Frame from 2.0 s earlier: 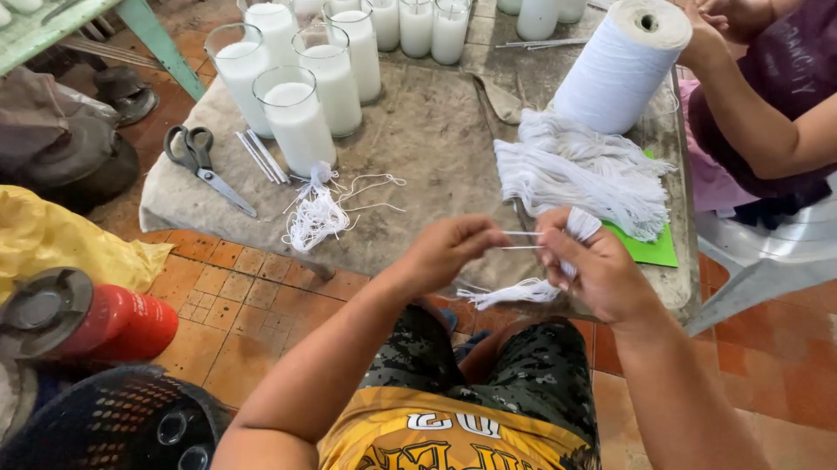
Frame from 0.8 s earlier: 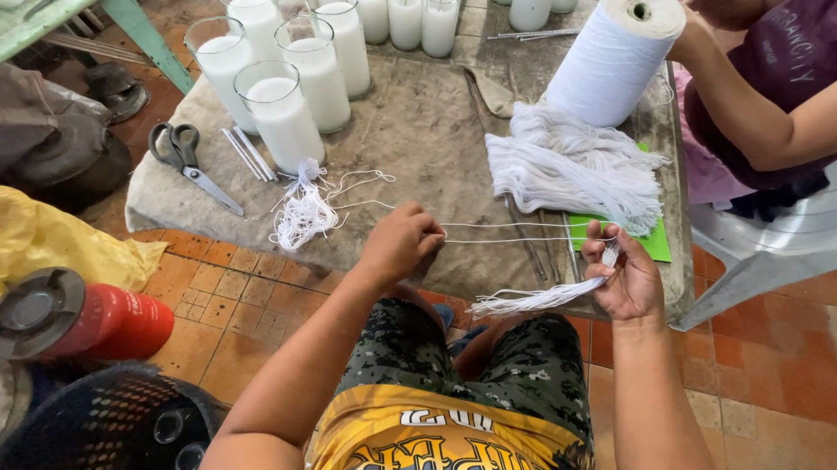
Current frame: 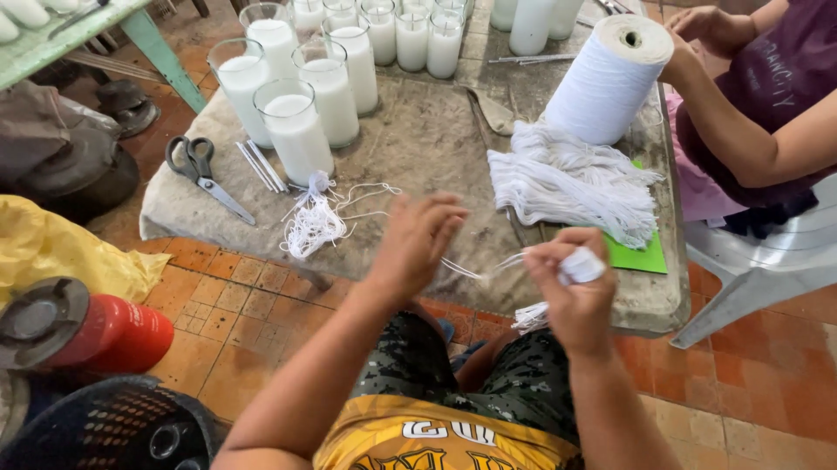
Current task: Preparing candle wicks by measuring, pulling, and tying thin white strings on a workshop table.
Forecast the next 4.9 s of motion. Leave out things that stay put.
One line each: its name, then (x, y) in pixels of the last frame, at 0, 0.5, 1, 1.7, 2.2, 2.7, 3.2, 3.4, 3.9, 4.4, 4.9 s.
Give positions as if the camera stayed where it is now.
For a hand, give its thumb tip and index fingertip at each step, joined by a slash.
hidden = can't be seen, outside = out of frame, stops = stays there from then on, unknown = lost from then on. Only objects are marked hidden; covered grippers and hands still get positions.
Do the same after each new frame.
bundle of straight white wick strings: (575, 270) (539, 247) (494, 280) (519, 261) (488, 272) (609, 255) (490, 255) (501, 257) (546, 264) (580, 270) (565, 274)
left hand: (462, 223)/(467, 217) (488, 243)/(486, 241) (472, 232)/(468, 224) (483, 243)/(478, 237) (487, 245)/(485, 235) (388, 213)/(384, 211) (472, 218)/(473, 216) (469, 216)/(473, 205) (425, 205)/(419, 201) (395, 225)/(393, 218) (395, 237)/(389, 234)
right hand: (523, 256)/(530, 252) (501, 238)/(499, 233) (479, 241)/(481, 239) (489, 242)/(490, 240) (463, 306)/(469, 306) (639, 225)/(681, 155) (475, 228)/(475, 227) (475, 226)/(476, 228) (544, 223)/(541, 231) (581, 227)/(579, 234) (566, 229)/(562, 235)

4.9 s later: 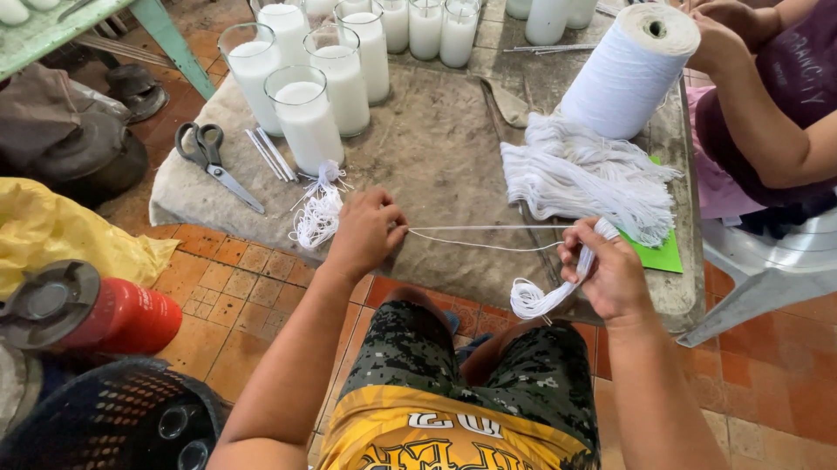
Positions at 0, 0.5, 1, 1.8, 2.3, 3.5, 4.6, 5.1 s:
bundle of straight white wick strings: (579, 272) (592, 263) (564, 233) (552, 230) (554, 232) (555, 254) (521, 255) (511, 240)
tangled clump of white strings: (316, 213) (316, 213) (316, 213) (316, 213) (316, 213) (432, 196) (463, 209) (462, 211)
left hand: (407, 229)/(401, 226) (390, 193)/(382, 191) (503, 229)/(499, 224) (496, 217)/(495, 219) (497, 218)/(494, 217) (406, 174)/(411, 174) (457, 176)/(464, 182) (448, 184)/(455, 186)
right hand: (582, 226)/(578, 232) (571, 222)/(586, 218) (508, 223)/(516, 217) (510, 218)/(511, 220) (505, 223)/(507, 220) (540, 216)/(539, 192) (497, 195)/(496, 200) (505, 186)/(506, 191)

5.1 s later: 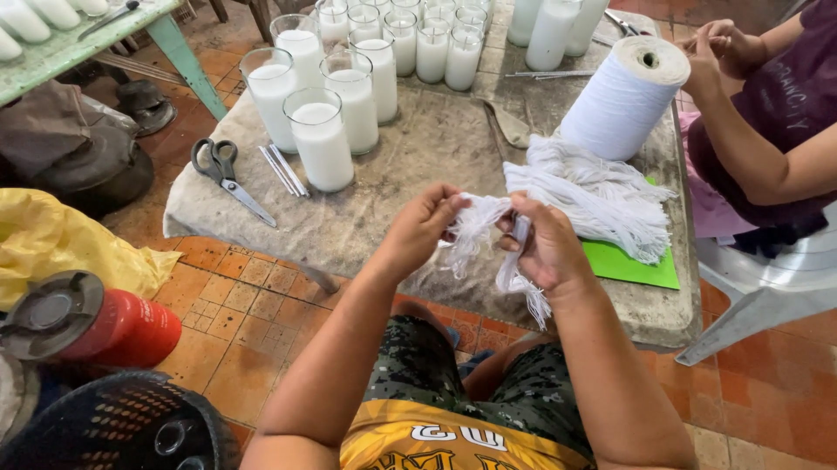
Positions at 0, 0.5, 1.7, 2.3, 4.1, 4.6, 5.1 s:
bundle of straight white wick strings: (517, 255) (575, 256) (604, 279) (572, 288) hidden (559, 290) (565, 225)
tangled clump of white strings: (475, 225) (367, 185) (367, 196) (361, 195) (352, 275) (367, 241) (400, 137)
left hand: (457, 200)/(463, 202) (284, 168)/(295, 171) (334, 167)/(335, 182) (390, 214)/(374, 201) (353, 254)/(366, 231) (357, 206)/(368, 201) (372, 89)/(380, 73)
right hand: (511, 203)/(512, 208) (589, 203)/(586, 207) (633, 233)/(637, 222) (584, 254)/(582, 245) unknown

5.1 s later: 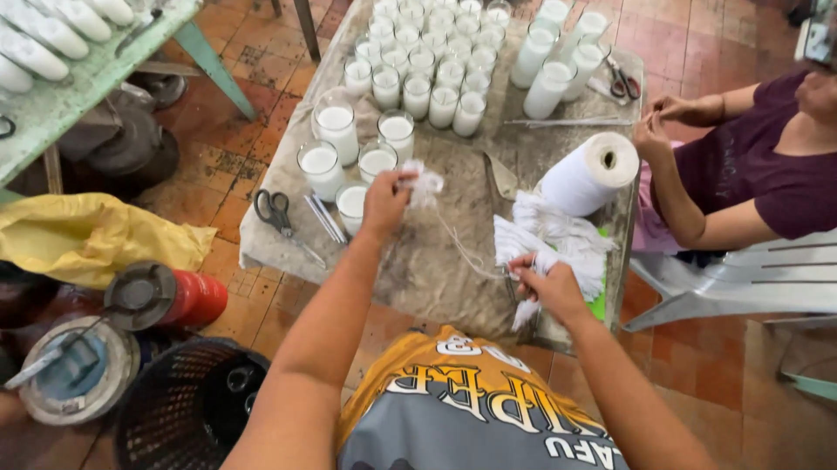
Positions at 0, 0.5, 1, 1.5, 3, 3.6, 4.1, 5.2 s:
bundle of straight white wick strings: (527, 305) (491, 287) (520, 296) (520, 296) (594, 248) (563, 241) (495, 300) (557, 221)
tangled clump of white strings: (420, 183) (426, 199) stops
left hand: (408, 188)/(413, 175) (489, 249)/(490, 252) (386, 251)/(384, 253) (441, 266)/(437, 262) (420, 261)/(413, 260) (529, 238)/(526, 234) (542, 262)/(547, 250) (514, 229)/(510, 229)
right hand: (517, 272)/(513, 265) (492, 243)/(491, 238) (512, 282)/(511, 282) (514, 279)/(512, 286) (562, 250)/(564, 248) (537, 229)/(539, 231) (519, 238)/(523, 246) (529, 220)/(527, 230)

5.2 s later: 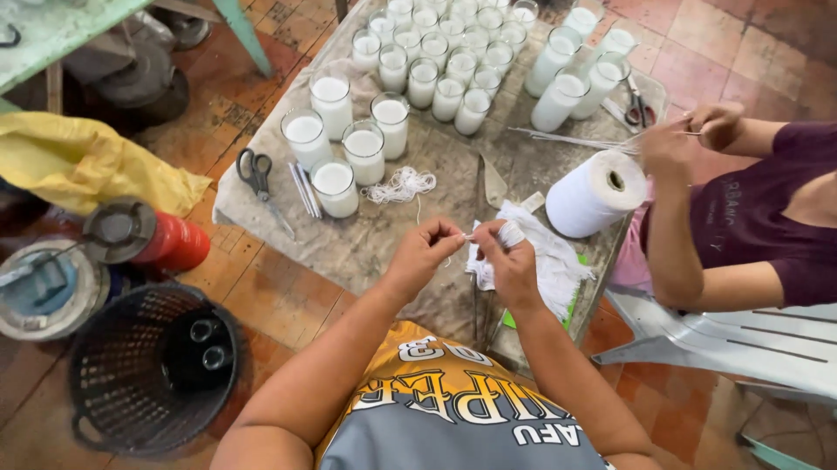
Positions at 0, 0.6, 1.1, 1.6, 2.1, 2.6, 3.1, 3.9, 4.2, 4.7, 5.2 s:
bundle of straight white wick strings: (507, 236) (489, 233) (560, 249) (501, 268) (472, 239) (475, 221) (474, 282) (478, 295) (476, 293) (482, 288) (519, 187)
left hand: (464, 236)/(462, 235) (479, 221)/(477, 216) (454, 265)/(450, 252) (462, 261)/(458, 263) (435, 210)/(437, 216) (465, 233)/(479, 213) (382, 228)/(380, 232) (409, 241)/(405, 240) (381, 239)/(377, 241) (383, 249)/(378, 244) (448, 176)/(448, 185)
right hand: (480, 230)/(476, 239) (513, 215)/(505, 229) (554, 234)/(551, 211) (495, 263)/(499, 224) (449, 247)/(441, 237) (451, 225)/(453, 222) (472, 273)/(472, 275) (492, 269)/(491, 275) (489, 266)/(489, 275) (492, 250)/(490, 258) (492, 189)/(496, 183)

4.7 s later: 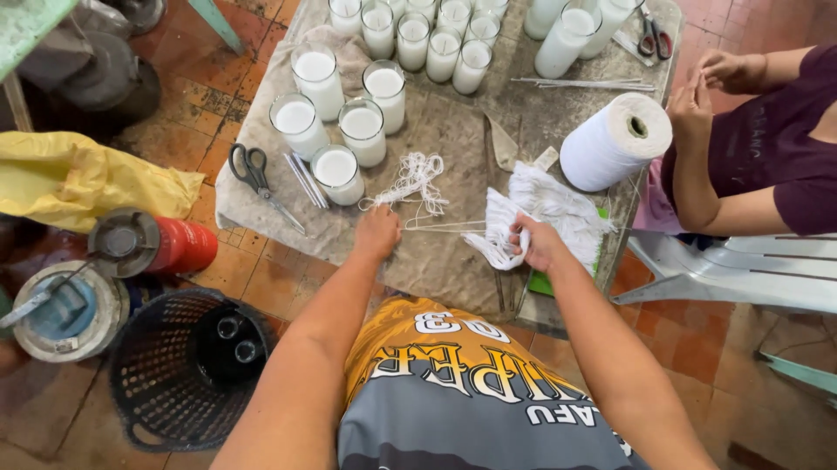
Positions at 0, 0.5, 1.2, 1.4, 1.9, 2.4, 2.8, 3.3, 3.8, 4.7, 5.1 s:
bundle of straight white wick strings: (506, 257) (544, 155) (558, 168) (506, 214) (535, 171) (502, 206) (516, 194) (646, 173) (482, 220) (496, 185) (500, 184)
left hand: (399, 230)/(393, 226) (464, 151)/(463, 159) (511, 166)/(506, 163) (519, 194)/(522, 182) (493, 166)/(491, 157) (498, 165)/(493, 162) (506, 170)/(505, 164) (425, 210)/(422, 210) (459, 204)/(457, 205) (465, 191)/(466, 190) (497, 203)/(506, 187)
right hand: (513, 217)/(511, 225) (515, 161)/(518, 153) (525, 160)/(526, 159) (506, 175)/(498, 179) (501, 169)/(500, 172) (504, 171)/(505, 166) (536, 172)/(524, 181) (633, 156)/(651, 121) (469, 212)/(466, 183) (455, 206)/(459, 171) (470, 194)/(467, 184)

